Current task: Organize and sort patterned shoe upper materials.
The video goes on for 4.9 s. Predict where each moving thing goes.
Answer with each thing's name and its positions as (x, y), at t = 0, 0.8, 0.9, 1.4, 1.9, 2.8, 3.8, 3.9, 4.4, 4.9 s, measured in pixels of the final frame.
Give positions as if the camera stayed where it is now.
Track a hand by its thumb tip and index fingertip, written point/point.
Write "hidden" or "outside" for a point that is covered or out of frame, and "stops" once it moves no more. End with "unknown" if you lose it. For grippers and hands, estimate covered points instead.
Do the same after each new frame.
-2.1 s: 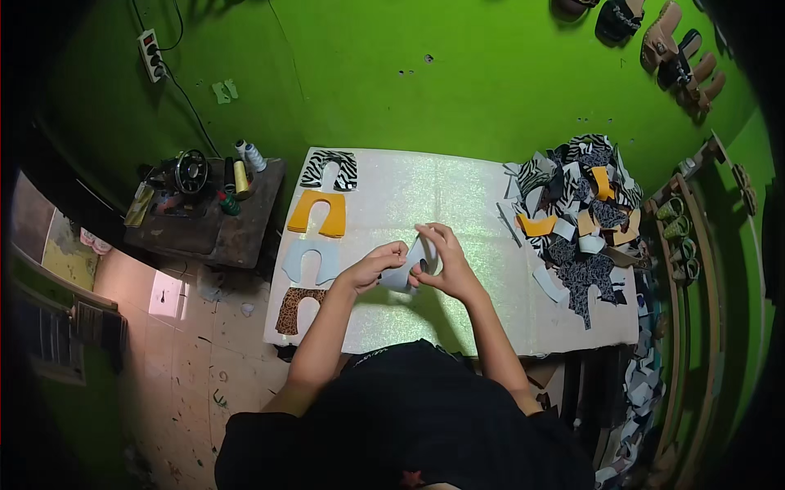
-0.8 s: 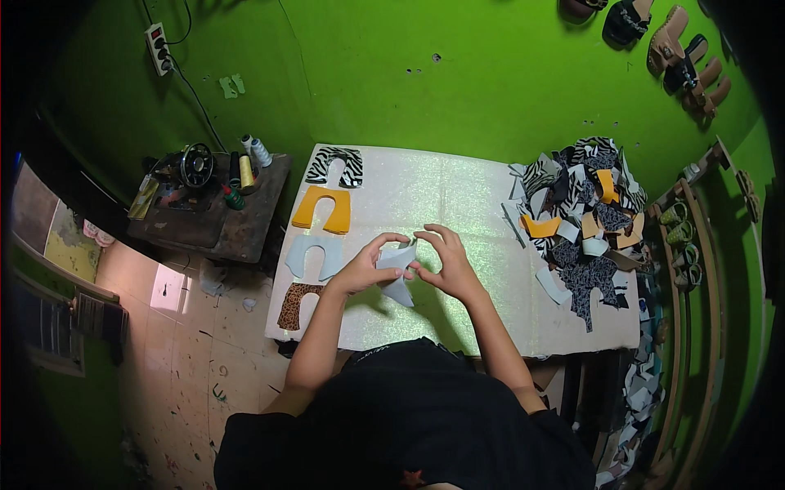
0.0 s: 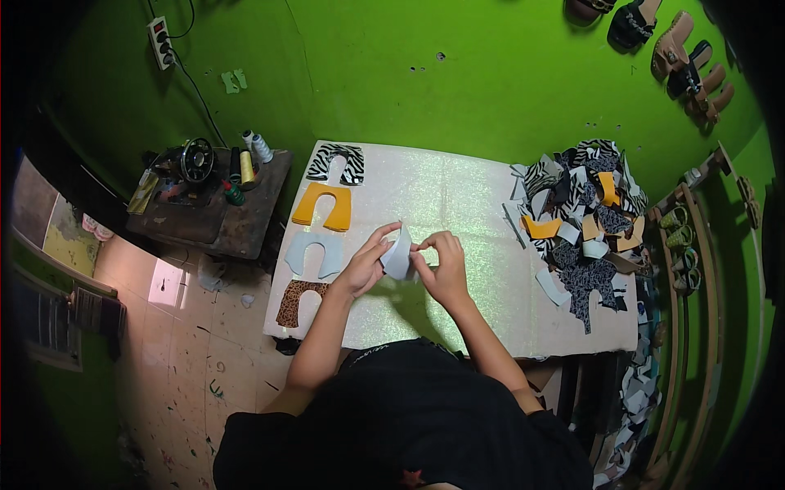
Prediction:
light grey shoe upper piece: (397, 255) (402, 262) (405, 262) (403, 260) (390, 299) (315, 247) stops
left hand: (388, 238)/(401, 225) (388, 242)/(394, 222) (389, 244)/(394, 224) (398, 253)/(401, 232) (394, 274)/(407, 253) (298, 252)/(297, 245) (309, 259)/(294, 244) (320, 261)/(306, 245) (427, 286)/(430, 275) (512, 281)/(515, 270)
right hand: (416, 258)/(422, 247) (416, 261)/(415, 254) (418, 260)/(417, 253) (416, 265)/(415, 259) (409, 272)/(400, 263) (335, 252)/(341, 252) (348, 267)/(353, 259) (364, 268)/(365, 261) (481, 270)/(481, 267) (566, 268)/(568, 264)

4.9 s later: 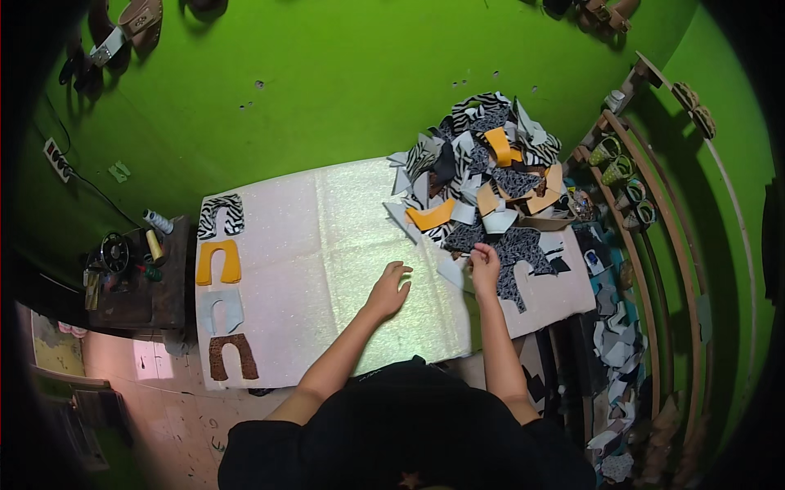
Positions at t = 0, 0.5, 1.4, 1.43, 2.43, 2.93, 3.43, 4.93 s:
light grey shoe upper piece: (499, 220) (492, 197) (476, 193) (477, 190) (419, 257) (360, 276) (286, 307) (226, 302)
left hand: (408, 284)/(409, 271) (446, 266)/(446, 252) (471, 225)/(467, 208) (471, 223)/(468, 209) (416, 242)/(422, 258) (356, 273)/(367, 262) (280, 309)/(286, 293) (212, 307)/(211, 304)
right hand: (472, 250)/(474, 245) (471, 199)/(473, 193) (495, 178)/(495, 178) (497, 177)/(497, 176) (429, 248)/(421, 226) (371, 271)/(366, 252) (304, 312)/(301, 278) (244, 307)/(249, 308)

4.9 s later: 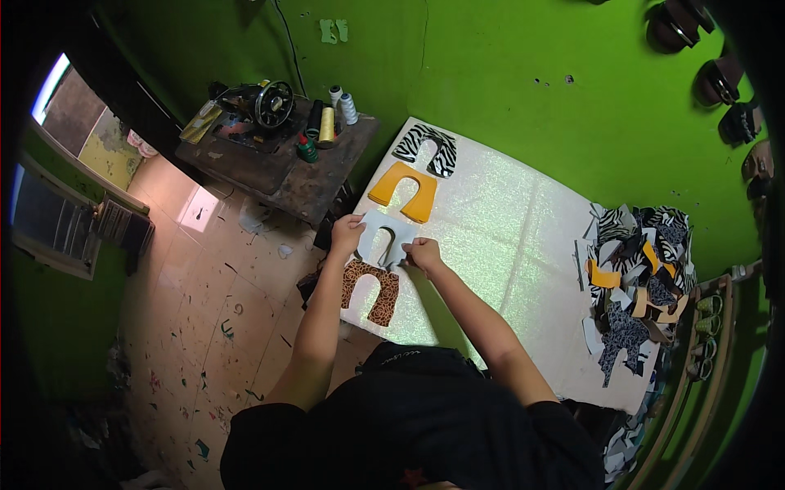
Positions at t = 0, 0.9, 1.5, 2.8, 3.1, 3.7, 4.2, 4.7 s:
light grey shoe upper piece: hidden hidden hidden (611, 296) (608, 299) (590, 317) (584, 302) (584, 297)
light grey shoe upper piece: hidden hidden hidden hidden hidden hidden (639, 276) (650, 289)
left hand: (365, 225)/(362, 219) (372, 238)/(369, 219) (420, 255)/(416, 240) (597, 324)/(604, 310) (596, 319)/(599, 309) (600, 297)/(596, 302) (589, 304)/(584, 294) (586, 294)/(582, 292)
right hand: (402, 246)/(410, 251) (396, 266)/(397, 245) (456, 288)/(459, 274) (608, 299)/(622, 291) (606, 309)/(612, 306) (603, 313)/(603, 304) (613, 274)/(618, 270) (636, 293)/(638, 290)

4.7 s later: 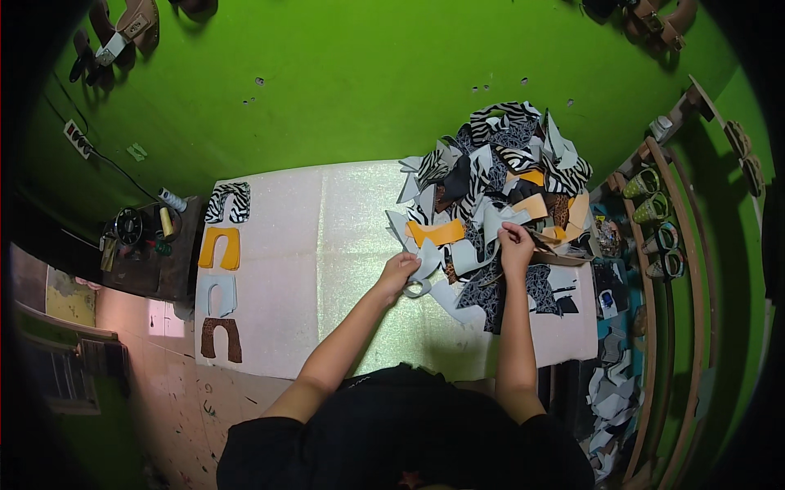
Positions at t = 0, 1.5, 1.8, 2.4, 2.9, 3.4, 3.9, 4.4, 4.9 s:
light grey shoe upper piece: (498, 220) (459, 294) (459, 294) (459, 294) (459, 294) (459, 294) (459, 294) (459, 294) hidden
zebra-print shoe upper piece: hidden (479, 182) (481, 180) (494, 200) (523, 214) (438, 265) (403, 255) (383, 268) (368, 271)
zebra-print shoe upper piece: hidden hidden hidden hidden hidden hidden (496, 188) (488, 208) (421, 236)
left hand: (421, 262)/(419, 261) (438, 271)/(438, 265) (441, 301)/(443, 295) (406, 264)/(407, 258) (419, 249)/(419, 244) (422, 225)/(443, 235) (412, 255)/(404, 242) (383, 257)/(380, 248) (352, 259)/(371, 259)
right hand: (501, 230)/(504, 224) (488, 211)/(491, 203) (468, 205)/(483, 195) (502, 209)/(507, 206) (537, 233)/(538, 227) (458, 278)/(454, 273) (482, 193)/(507, 197) (492, 198)/(505, 191) (425, 254)/(428, 222)

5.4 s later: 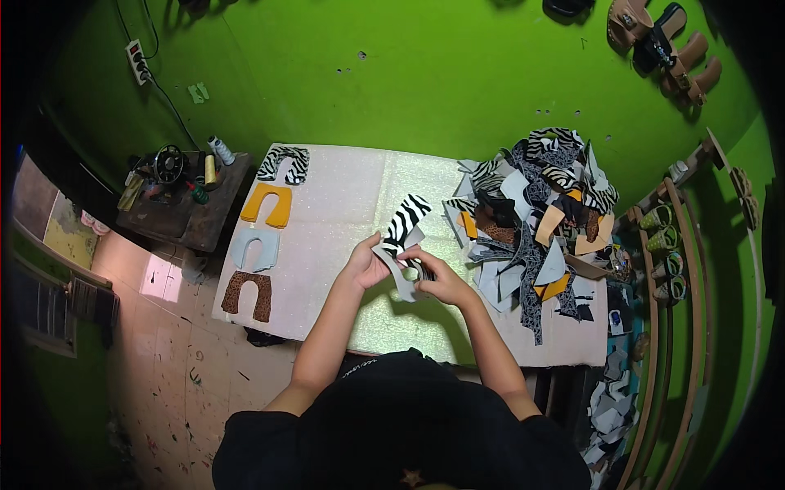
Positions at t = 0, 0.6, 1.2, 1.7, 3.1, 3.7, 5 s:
zebra-print shoe upper piece: (392, 263) (356, 237) (327, 233) (318, 227) (328, 245) (339, 245) (336, 241)
zebra-print shoe upper piece: (406, 228) (378, 228) (349, 228) (365, 232) (349, 276) (349, 253) (342, 247)
left hand: (380, 230)/(405, 233) (339, 234)/(357, 228) (313, 231)/(340, 224) (305, 222)/(317, 215) (320, 247)/(313, 226) (332, 251)/(333, 249) (319, 258)/(321, 233)
right hand: (420, 287)/(402, 260) (384, 266)/(388, 230) (343, 265)/(351, 223) (362, 241)/(357, 246) (351, 268)/(349, 250) (355, 247)/(352, 246) (363, 243)/(370, 243)

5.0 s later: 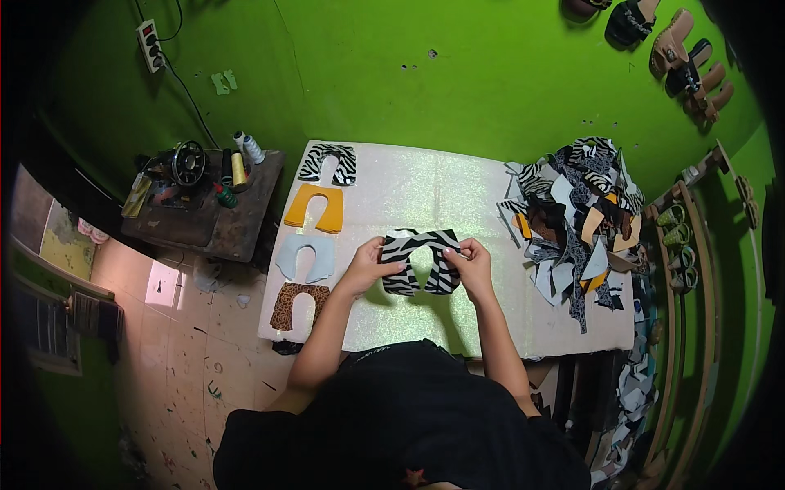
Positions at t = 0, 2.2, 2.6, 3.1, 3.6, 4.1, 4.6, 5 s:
zebra-print shoe upper piece: (421, 247) (370, 212) (345, 179) (333, 156) stops
zebra-print shoe upper piece: (424, 254) (376, 220) (350, 185) (335, 162) (331, 160) hidden hidden hidden
left hand: (403, 266)/(399, 239) (359, 240)/(364, 227) (334, 189)/(333, 180) (317, 157)/(310, 152) (323, 171)/(316, 159) (327, 171)/(315, 158) (408, 230)/(402, 215) (475, 279)/(472, 265)
right hand: (446, 249)/(452, 248) (400, 222)/(395, 218) (365, 194)/(366, 193) (347, 163)/(359, 163) (339, 169)/(353, 147) (355, 180)/(363, 162) (471, 268)/(474, 257) (525, 289)/(530, 280)

